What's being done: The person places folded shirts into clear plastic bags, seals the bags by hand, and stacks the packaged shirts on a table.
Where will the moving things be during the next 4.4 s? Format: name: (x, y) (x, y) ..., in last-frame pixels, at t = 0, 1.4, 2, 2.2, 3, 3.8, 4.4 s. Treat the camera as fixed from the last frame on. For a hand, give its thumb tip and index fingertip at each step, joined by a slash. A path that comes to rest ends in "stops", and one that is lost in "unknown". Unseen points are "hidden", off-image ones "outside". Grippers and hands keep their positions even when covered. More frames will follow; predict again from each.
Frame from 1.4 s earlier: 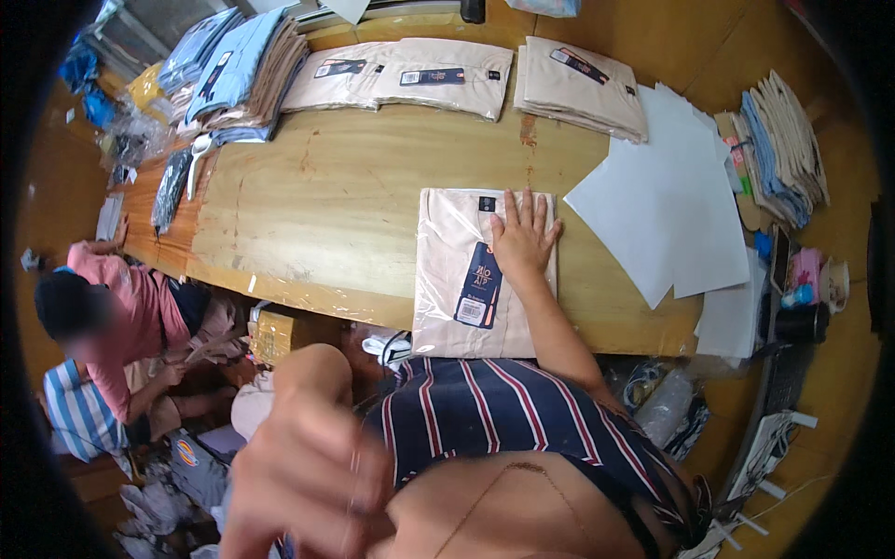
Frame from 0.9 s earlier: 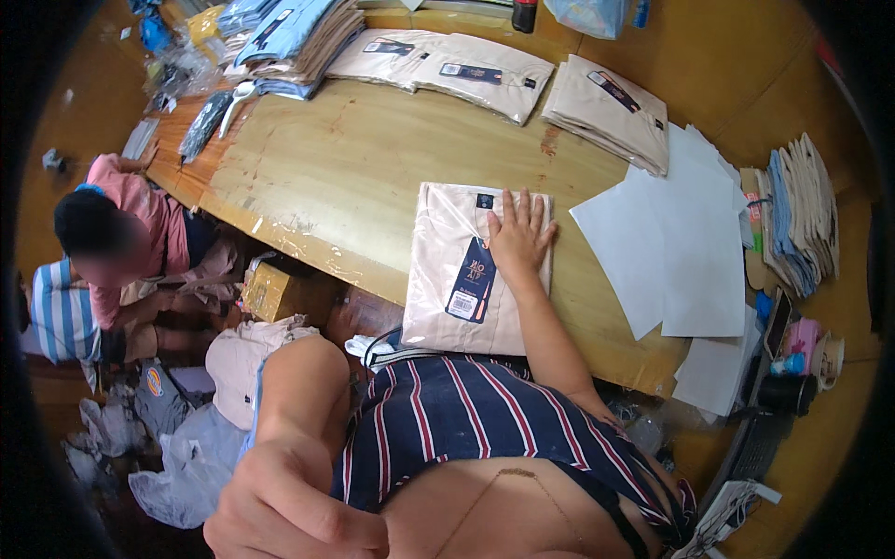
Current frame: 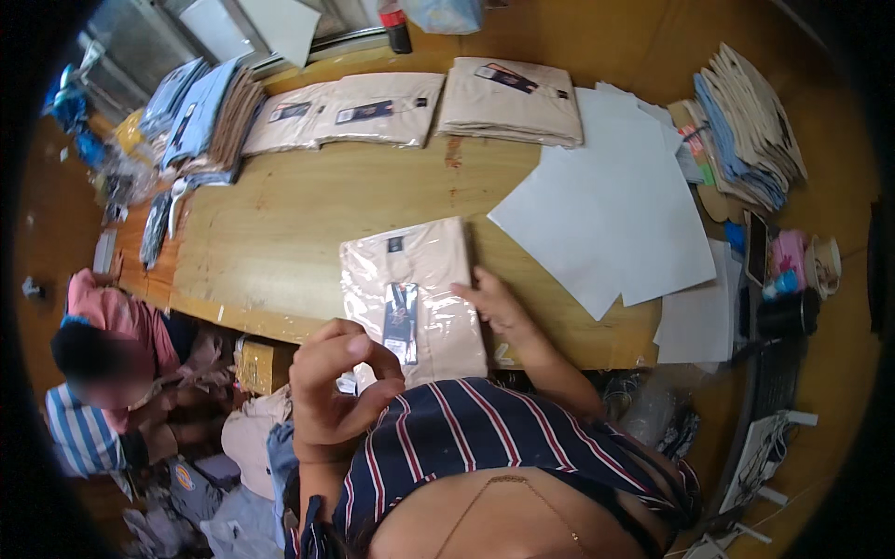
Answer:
bagged pale pink folded shirt: (413, 305) (633, 118) stops
light blue folded shirt with tag: (199, 112) (199, 112) (200, 119) (199, 117) (191, 122) (340, 257) (380, 284)
left hand: (413, 399)/(371, 376) (173, 193)/(174, 189) (192, 142)/(187, 153) (192, 143)/(188, 152) (186, 151)/(181, 139) (315, 342)/(315, 319) (400, 231)/(409, 209)
right hand: (460, 283)/(464, 274) (232, 126)/(234, 122) (238, 118)/(246, 114) (241, 115)/(246, 116) (226, 121)/(235, 132) (419, 305)/(424, 316) (407, 277)/(418, 270)

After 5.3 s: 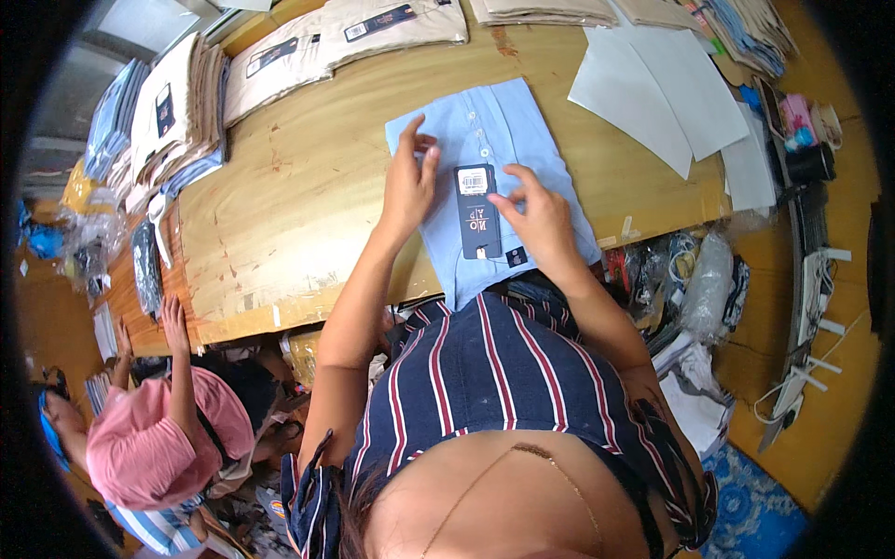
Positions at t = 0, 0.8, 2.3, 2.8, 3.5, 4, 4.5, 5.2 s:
clear plastic bag: hidden hidden (715, 94) (646, 103) (637, 124) (647, 141) (642, 146) (657, 164)
white paper sheet: (688, 87) (688, 87) (687, 59) (607, 77) (598, 95) (603, 98) (598, 94) (609, 120)
left hand: (438, 151)/(424, 119) (395, 173)/(382, 148) (681, 128)/(663, 88) (611, 157)/(602, 114) (671, 172)/(676, 141) (674, 159)/(678, 138) (655, 148)/(657, 125) unknown
right hand: (498, 198)/(509, 172) (679, 158)/(675, 140) (744, 190)/(748, 172) (699, 144)/(702, 125) (690, 160)/(690, 155) (702, 193)/(708, 182) (683, 199)/(685, 193) (678, 217)/(678, 216)

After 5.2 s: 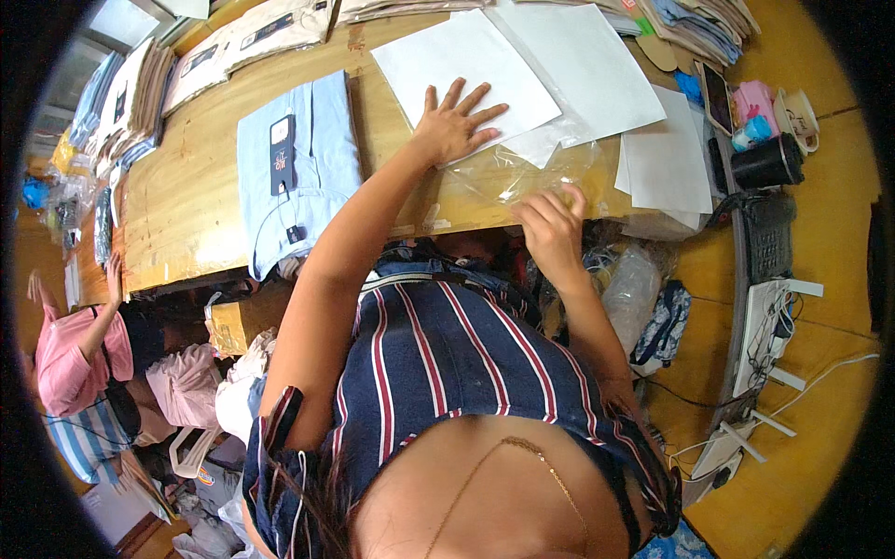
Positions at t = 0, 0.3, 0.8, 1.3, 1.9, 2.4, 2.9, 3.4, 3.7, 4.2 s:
clear plastic bag: (492, 147) (523, 179) (508, 157) (480, 135) (301, 190) (282, 206) (229, 221) (221, 220) (236, 209) (219, 127)
white paper sheet: (467, 106) (469, 117) (495, 147) (492, 140) (338, 183) (317, 204) (544, 97) (522, 74) stops
right hand: (523, 212)/(521, 210) (576, 246)/(581, 236) (575, 229)/(567, 220) (572, 213)/(586, 197) (406, 168)/(405, 139) (385, 182)/(402, 151) (575, 127)/(610, 102) (313, 213)/(289, 190) (320, 172)/(302, 171) (280, 47)/(252, 65)

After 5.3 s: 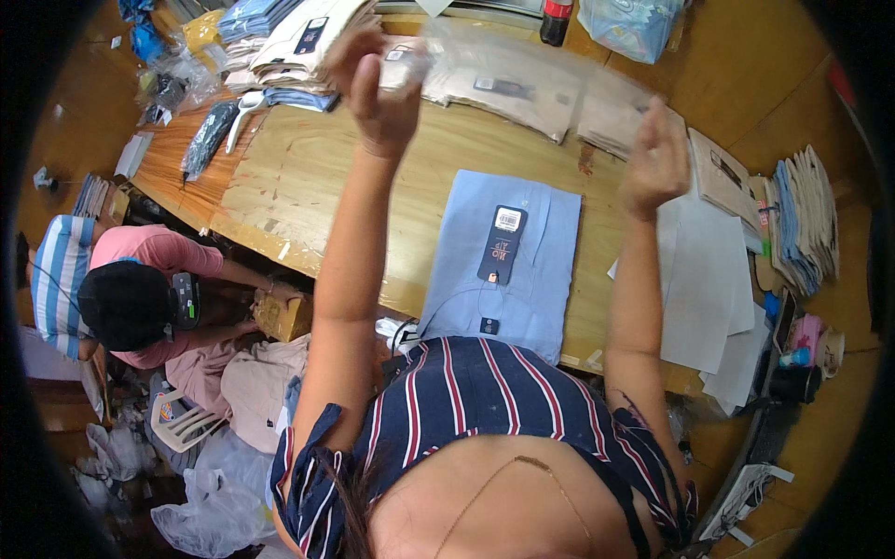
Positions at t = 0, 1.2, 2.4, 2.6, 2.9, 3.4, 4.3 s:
light blue folded shirt with tag: (503, 261) (503, 261) (503, 261) (489, 262) (399, 212) (437, 258) (533, 168)
clear plastic bag: (524, 91) (524, 149) (505, 248) (491, 254) (399, 219) (450, 255) (531, 177)
left hand: (423, 55)/(381, 56) (452, 187)/(453, 185) (422, 322)/(420, 322) (407, 338)/(407, 339) (392, 315)/(394, 309) (467, 197)/(455, 174) (455, 185)/(455, 183)
right hand: (643, 116)/(648, 104) (580, 215)/(583, 211) (560, 355)/(565, 349) (548, 344)/(552, 342) (506, 219)/(509, 216) (541, 317)/(539, 302) (609, 229)/(603, 218)

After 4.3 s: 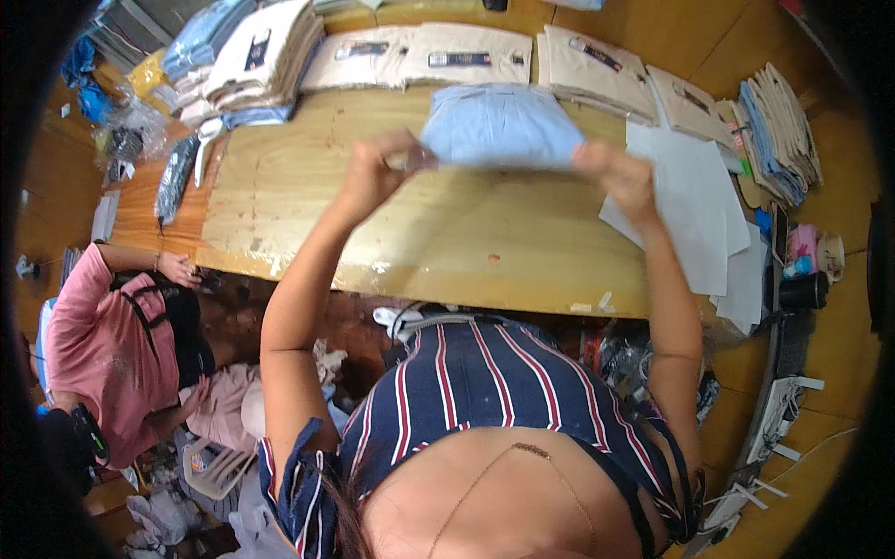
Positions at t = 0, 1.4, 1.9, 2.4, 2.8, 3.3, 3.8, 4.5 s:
light blue folded shirt with tag: (501, 126) (495, 183) (498, 177) (518, 229) (515, 227) (517, 208) (519, 119) (492, 172)
clear plastic bag: (501, 134) (495, 186) (498, 180) (518, 229) (515, 223) (516, 198) (518, 109) (491, 194)
left hand: (427, 160)/(426, 158) (435, 214)/(436, 199) (428, 245)/(434, 217) (452, 162)/(425, 147) (514, 211)/(509, 178) (484, 180)/(459, 151) (463, 79)/(445, 46) (432, 278)/(438, 268)
right hand: (588, 170)/(580, 161) (561, 216)/(560, 201) (560, 256)/(558, 222) (588, 172)/(601, 158) (524, 190)/(536, 166) (563, 181)/(592, 160) (608, 86)/(607, 70) (552, 281)/(551, 267)

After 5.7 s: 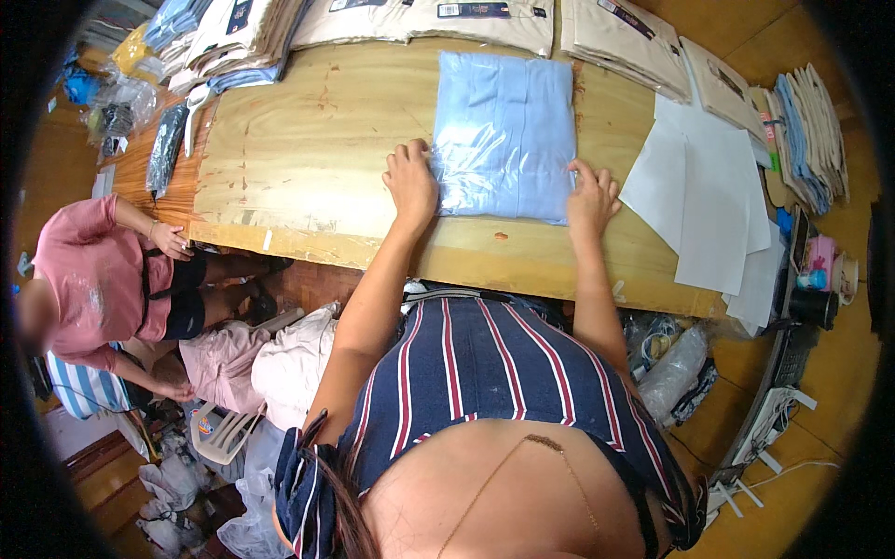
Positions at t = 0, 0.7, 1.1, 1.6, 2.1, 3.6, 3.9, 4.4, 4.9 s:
light blue folded shirt with tag: (505, 137) (506, 135) (515, 127) (527, 112) (525, 202) (501, 186) (369, 189) (235, 172) (237, 164)
clear plastic bag: (505, 140) (506, 137) (515, 129) (527, 112) (525, 202) (501, 186) (369, 189) (235, 172) (237, 164)
left hand: (423, 162)/(420, 151) (441, 219)/(435, 172) (437, 190)/(455, 156) (459, 123)/(470, 111) (464, 149)/(442, 125) (497, 156)/(481, 124) (347, 156)/(333, 130) (260, 144)/(243, 133) (204, 42)/(202, 62)
right hand: (582, 184)/(576, 167) (550, 234)/(577, 184) (547, 219)/(562, 163) (580, 190)/(601, 140) (594, 149)/(613, 121) (567, 138)/(566, 106) (608, 198)/(604, 177) (421, 128)/(417, 121) (275, 22)/(276, 26)

